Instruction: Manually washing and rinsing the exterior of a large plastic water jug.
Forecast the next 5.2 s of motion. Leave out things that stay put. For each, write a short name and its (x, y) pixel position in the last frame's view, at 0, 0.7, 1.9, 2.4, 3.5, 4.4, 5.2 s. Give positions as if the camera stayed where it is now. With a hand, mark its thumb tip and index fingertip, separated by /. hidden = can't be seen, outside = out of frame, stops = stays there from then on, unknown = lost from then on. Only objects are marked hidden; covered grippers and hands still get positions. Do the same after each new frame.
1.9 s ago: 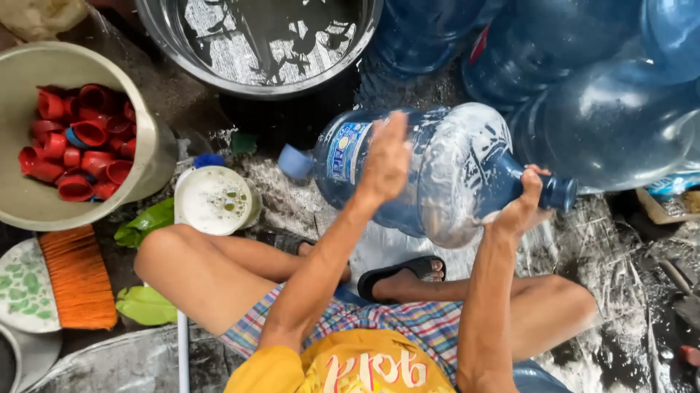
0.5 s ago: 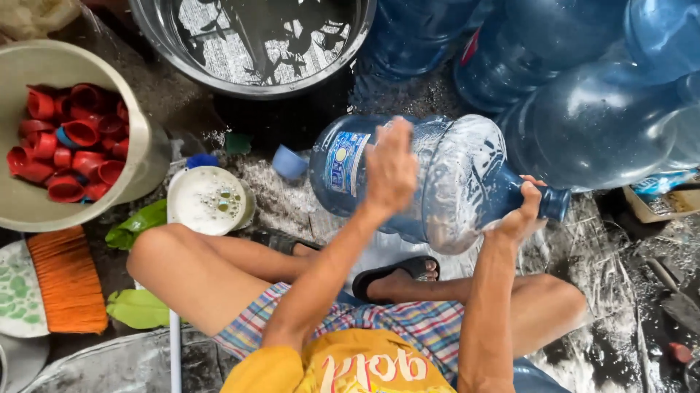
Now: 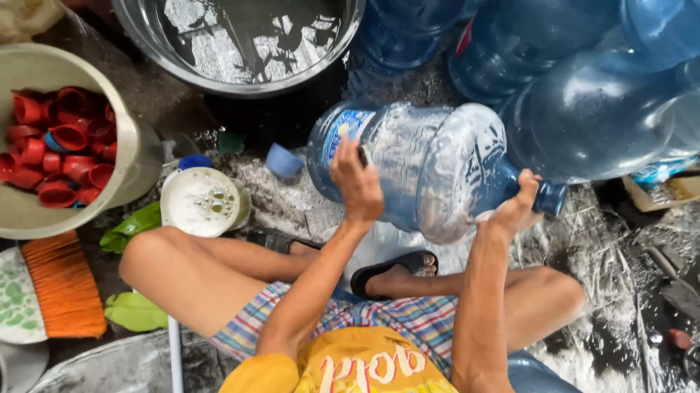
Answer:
large blue water jug with blue-white label: (418, 169) (417, 172) (416, 164) (413, 163) (407, 168) (415, 161) (393, 187)
dark and white scrub sponge: (361, 156) (405, 168) (213, 197) (403, 145) (403, 129) (360, 146) (372, 156)
left hand: (372, 164)/(358, 136) (415, 179)/(406, 146) (218, 207)/(212, 201) (420, 154)/(413, 124) (408, 146)/(405, 112) (370, 153)/(354, 128) (378, 173)/(374, 132)
right hand: (530, 168)/(540, 173) (524, 166)/(531, 170) (530, 167)/(533, 161) (517, 155)/(525, 157) (516, 165)/(526, 164) (531, 170)/(525, 170) (476, 169)/(496, 191)

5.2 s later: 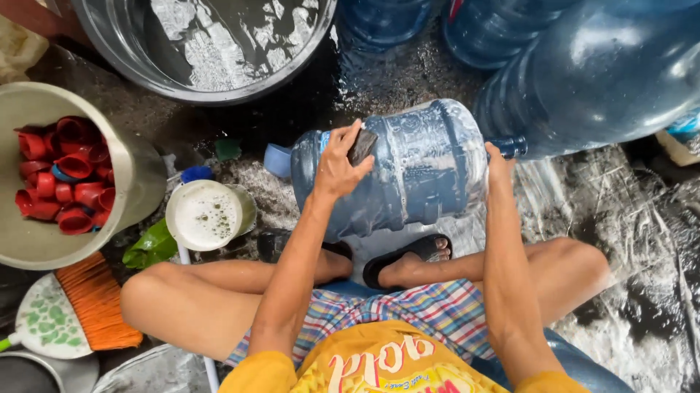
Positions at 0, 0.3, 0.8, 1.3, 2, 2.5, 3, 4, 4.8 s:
large blue water jug with blue-white label: (396, 169) (389, 173) (394, 161) (389, 157) (391, 145) (390, 145) (401, 149) (396, 152) (394, 162)
dark and white scrub sponge: (362, 146) (369, 133) (301, 153) (289, 188) (301, 128) (310, 121) (318, 108) (314, 103) (306, 181)
left hand: (372, 162)/(360, 121) (377, 145)/(369, 113) (312, 157)/(291, 132) (275, 178)/(273, 170) (318, 137)/(292, 113) (324, 130)/(301, 104) (332, 120)/(315, 92) (327, 116)/(310, 83) (330, 183)/(290, 163)
right hand: (485, 133)/(512, 150) (446, 164)/(469, 141) (390, 155)/(396, 133) (377, 146)/(375, 128) (374, 135)/(373, 120) (376, 138)/(372, 122) (380, 140)/(376, 125) (379, 151)/(378, 129) (380, 171)/(377, 151)

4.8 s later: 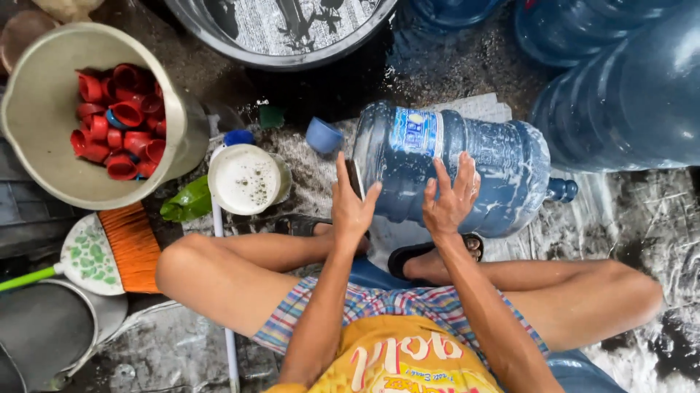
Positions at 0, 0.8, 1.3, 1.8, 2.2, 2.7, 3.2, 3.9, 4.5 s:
large blue water jug with blue-white label: (451, 171) (445, 172) (453, 169) (455, 167) (453, 167) (454, 163) stops
dark and white scrub sponge: (354, 178) (361, 90) (371, 87) (382, 85) (371, 172) (360, 175) (357, 184) (360, 107) (370, 90)
left hand: (379, 185)/(340, 156) (377, 100)/(346, 84) (383, 95)/(372, 75) (387, 104)/(385, 73) (386, 187)/(386, 151) (377, 182)/(368, 158) (371, 187)/(361, 165) (366, 123)/(350, 96) (376, 99)/(365, 75)
right hand: (433, 179)/(434, 157) (431, 176)/(448, 148) (436, 169)/(449, 143) (441, 164)/(450, 139) (440, 157)/(447, 131) (442, 146)/(453, 123) (438, 145)/(446, 119) (440, 138)/(450, 114) (439, 155)/(451, 129)

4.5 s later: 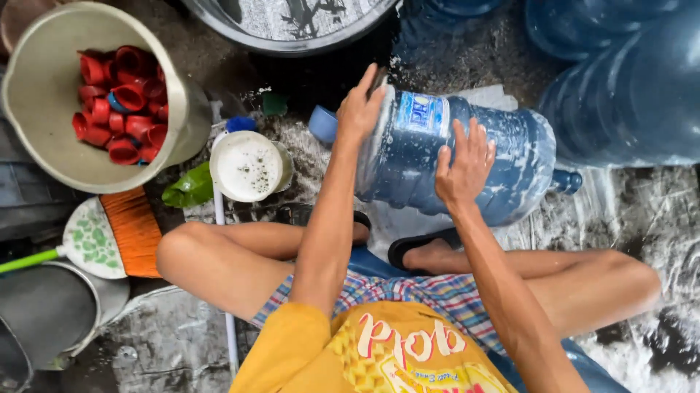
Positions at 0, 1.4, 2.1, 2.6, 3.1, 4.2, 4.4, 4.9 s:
large blue water jug with blue-white label: (455, 155) (457, 158) (444, 158) (447, 154) (442, 160) (439, 168) (447, 154) (438, 134)
dark and white scrub sponge: (377, 83) (392, 114) (386, 123) (388, 129) (391, 135) (334, 164) (342, 145) (368, 199)
left hand: (383, 91)/(372, 68) (413, 134)/(403, 99) (395, 138)/(382, 108) (441, 150)/(444, 116) (399, 148)/(381, 111) (352, 173)/(330, 151) (361, 155)/(334, 135) (388, 214)/(352, 191)
right hand: (445, 148)/(457, 122) (447, 147)/(460, 121) (466, 148)/(470, 122) (460, 167)/(465, 140) (547, 160)/(555, 170) (566, 186)/(554, 186) (549, 166)/(526, 167) (522, 116)/(545, 115)

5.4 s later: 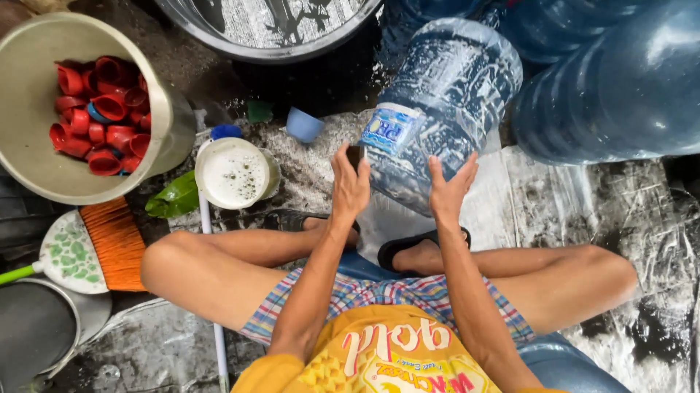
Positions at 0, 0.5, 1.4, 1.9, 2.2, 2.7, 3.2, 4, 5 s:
large blue water jug with blue-white label: (440, 111) (438, 119) (444, 116) (447, 101) (447, 105) (443, 97) (443, 101) (442, 109) (450, 96)
dark and white scrub sponge: (355, 158) (379, 173) (359, 147) (389, 161) (405, 163) (338, 140) (394, 185) (386, 183) (386, 140)
left hand: (364, 158)/(348, 142) (392, 176)/(382, 154) (361, 138)/(355, 119) (405, 167)/(395, 135) (422, 173)/(417, 137) (341, 132)/(327, 126) (394, 178)/(368, 175) (394, 181)/(362, 175) (395, 158)/(389, 127)
right hand: (432, 158)/(475, 153) (436, 165)/(472, 161) (466, 165)/(470, 161) (416, 132)/(476, 114) (418, 136)/(477, 119) (423, 127)/(490, 131) (421, 128)/(488, 132) (427, 136)/(489, 140) (433, 134)/(494, 133)

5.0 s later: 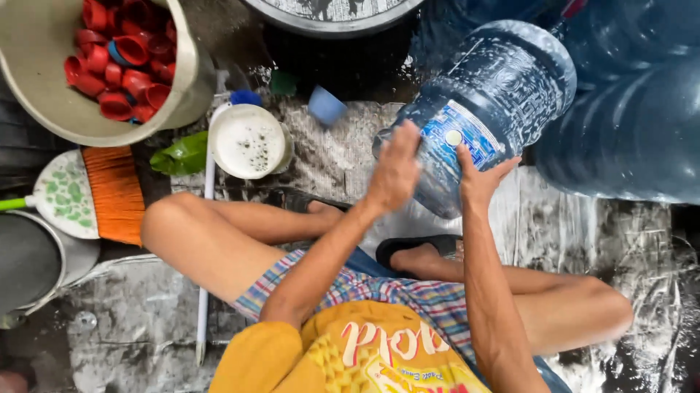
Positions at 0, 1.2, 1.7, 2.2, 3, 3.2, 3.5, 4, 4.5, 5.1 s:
large blue water jug with blue-white label: (481, 112) (480, 127) (487, 131) (487, 122) (484, 115) (490, 119) (479, 127) (474, 123) (471, 110) (464, 115)
dark and white scrub sponge: (411, 144) (388, 150) (388, 157) (418, 192) (422, 156) (414, 146) (389, 145) (394, 122) (381, 109) (405, 186)
left hand: (416, 164)/(417, 131) (392, 158)/(381, 133) (391, 159)/(378, 138) (429, 195)/(397, 180) (428, 170)/(432, 141) (418, 155)/(424, 131) (384, 131)/(392, 129) (400, 133)/(398, 98) (387, 111)/(376, 89) (408, 177)/(383, 166)
right hand: (457, 147)/(517, 157) (472, 169)/(516, 172) (484, 174)/(525, 176) (483, 162)/(529, 166) (447, 152)/(520, 149) (451, 157)/(521, 153) (462, 152)/(527, 159) (456, 160)/(515, 152) (438, 113)/(448, 96) (441, 112)/(449, 97)

